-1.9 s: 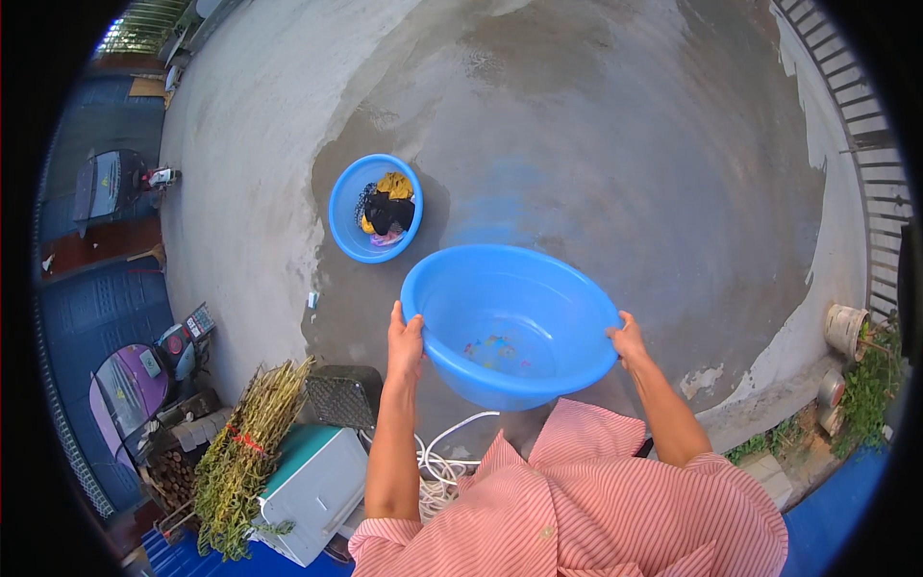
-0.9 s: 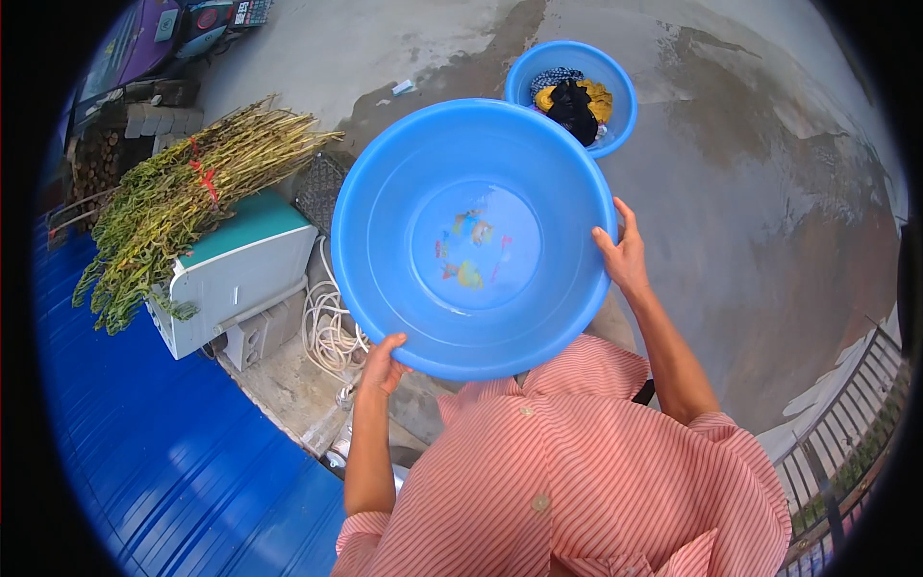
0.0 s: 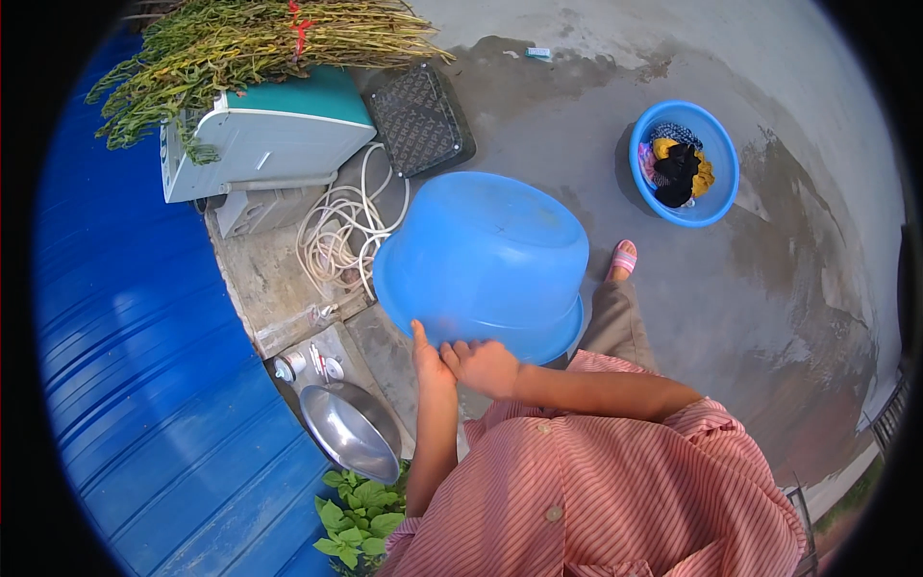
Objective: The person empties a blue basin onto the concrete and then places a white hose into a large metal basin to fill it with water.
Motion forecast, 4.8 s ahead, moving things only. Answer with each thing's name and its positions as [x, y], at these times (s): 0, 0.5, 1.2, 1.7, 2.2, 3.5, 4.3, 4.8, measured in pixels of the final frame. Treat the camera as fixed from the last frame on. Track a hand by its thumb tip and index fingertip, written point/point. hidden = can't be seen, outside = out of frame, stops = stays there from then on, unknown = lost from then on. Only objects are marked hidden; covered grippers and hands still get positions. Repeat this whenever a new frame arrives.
empty blue plastic basin with fish print: [483, 267] [452, 306] [477, 406] [485, 379] [479, 320] [501, 306] [491, 347] [522, 362]
white hose: [343, 235] [343, 235] [343, 235] [343, 235] [343, 235] [388, 290] [412, 373] [438, 409]
left hand: [410, 318]/[430, 312] [416, 398]/[434, 377] [498, 472]/[505, 452] [512, 442]/[519, 419] [505, 374]/[510, 352] [527, 339]/[522, 322] [517, 356]/[513, 344] [562, 357]/[557, 346]
right hand: [464, 365]/[460, 353] [507, 406]/[488, 395] [471, 354]/[463, 348] [371, 286]/[371, 282] [343, 284]/[336, 283] [391, 273]/[389, 273] [415, 351]/[416, 355] [436, 391]/[438, 391]

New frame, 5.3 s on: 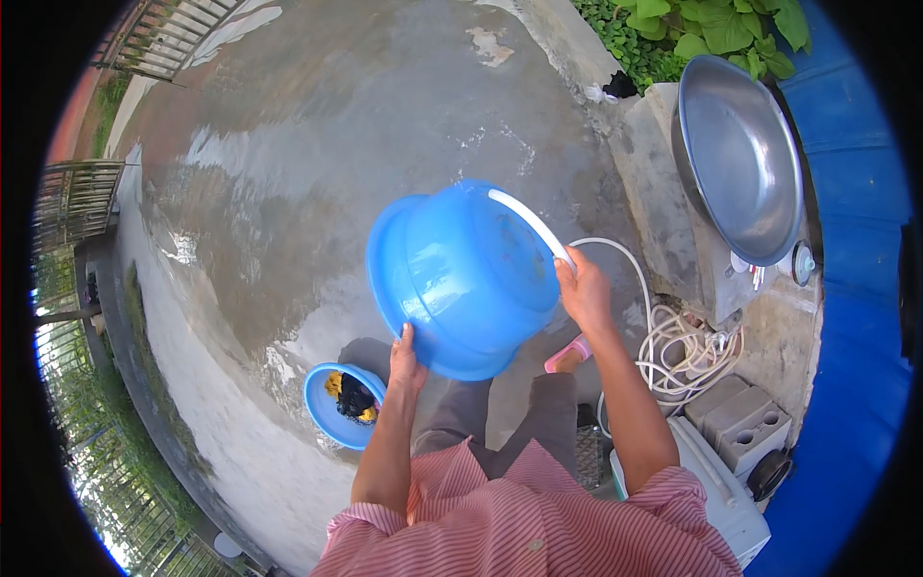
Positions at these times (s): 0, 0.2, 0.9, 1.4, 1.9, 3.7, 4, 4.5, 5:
empty blue plastic basin with fish print: [461, 280] [466, 268] [435, 223] [467, 250] [478, 257] [442, 352] [430, 368] stops
white hose: [555, 245] [533, 245] [573, 280] [620, 311] [646, 300] [700, 333] [699, 326] [704, 308] [722, 257]
left hand: [407, 322]/[418, 319] [425, 297]/[433, 294] [375, 258]/[396, 248] [418, 257]/[435, 256] [439, 260]/[456, 260] [453, 383]/[441, 374] [437, 405]/[427, 393] [596, 340]/[588, 311] [695, 296]/[681, 295]
right hand: [562, 263]/[567, 250] [544, 264]/[546, 250] [576, 299]/[580, 286] [604, 319]/[599, 323] [629, 310]/[624, 314] [760, 286]/[752, 286] [752, 279]/[745, 281] [731, 272]/[721, 276] [735, 268]/[722, 273]

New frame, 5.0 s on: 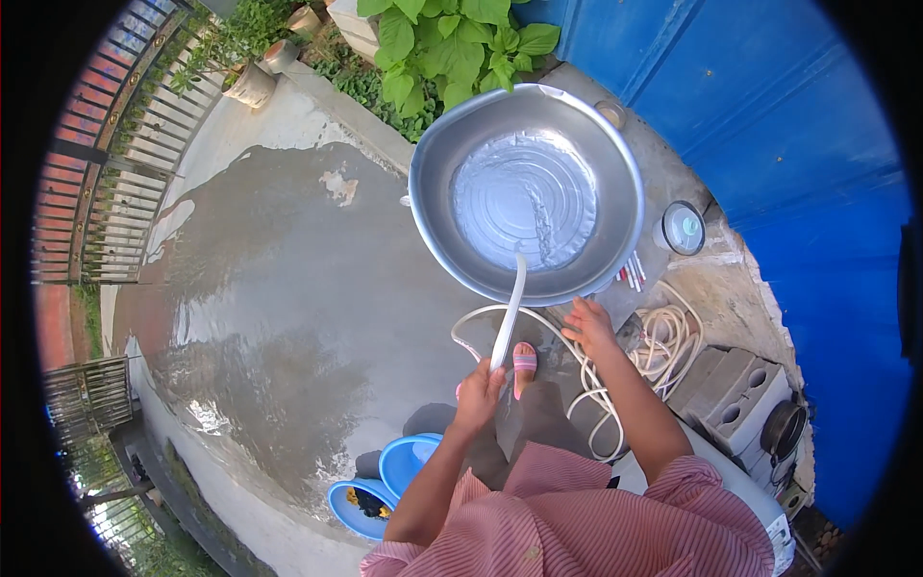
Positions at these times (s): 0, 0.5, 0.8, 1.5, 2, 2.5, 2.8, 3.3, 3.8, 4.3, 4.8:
white hose: [506, 326] [474, 305] [457, 254] [393, 203] [379, 215] [387, 241] [364, 253] [421, 259] [452, 279] [446, 297] [441, 314]
large metal basin: [525, 195] [524, 193] [508, 163] [500, 102] [464, 93] [509, 162] [512, 202] stops
left hand: [502, 369]/[499, 369] [477, 346]/[480, 346] [456, 306]/[462, 307] [396, 245]/[406, 246] [382, 252]/[395, 251] [383, 275]/[398, 276] [363, 290]/[379, 291] [414, 295]/[426, 300] [444, 311]/[451, 318] [444, 329]/[452, 334] [442, 348]/[450, 351]
right hand: [576, 298]/[577, 304] [596, 274]/[598, 270] [615, 204]/[622, 205] outside outside/[452, 1] [627, 198]/[626, 208] [574, 303]/[572, 306] [542, 330]/[550, 326] [595, 393]/[595, 395] [602, 376]/[607, 378] [596, 379]/[605, 377]

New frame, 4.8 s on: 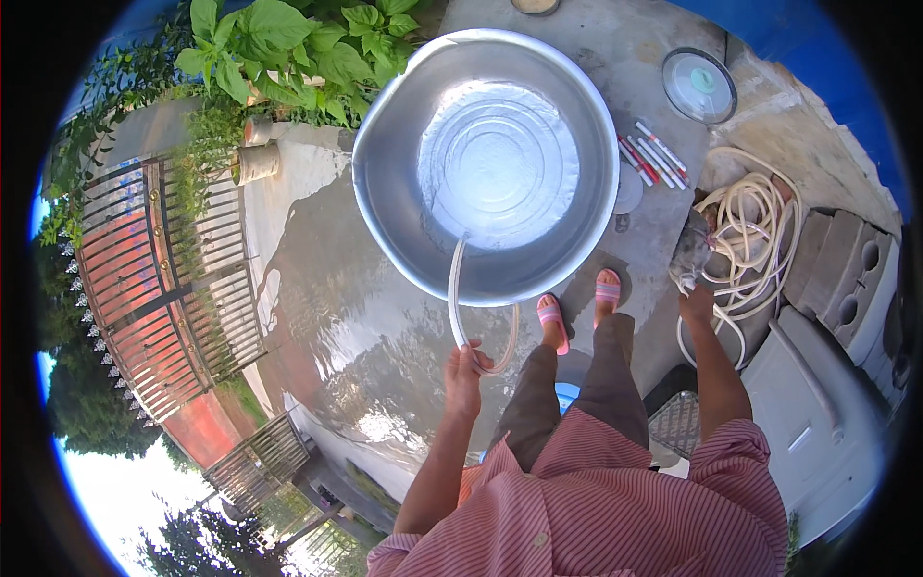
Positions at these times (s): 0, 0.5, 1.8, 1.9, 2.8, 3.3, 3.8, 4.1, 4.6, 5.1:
white hose: [454, 314] [466, 325] [472, 333] [474, 333] [519, 325] [527, 304] [528, 315] [521, 311] [523, 316] [530, 316]
left hand: [464, 348]/[479, 344] [476, 362]/[490, 358] [482, 370]/[495, 365] [484, 370]/[497, 365] [529, 375]/[540, 371] [536, 375]/[551, 381] [527, 378]/[541, 378] [522, 382]/[536, 384] stops
right hand: [682, 296]/[694, 290] [680, 296]/[694, 286] [680, 296]/[698, 281] [680, 296]/[699, 281] [526, 327]/[521, 324] [532, 337]/[531, 332] [529, 343]/[527, 337] [523, 345]/[522, 339] [525, 348]/[525, 341] [531, 349]/[531, 342]

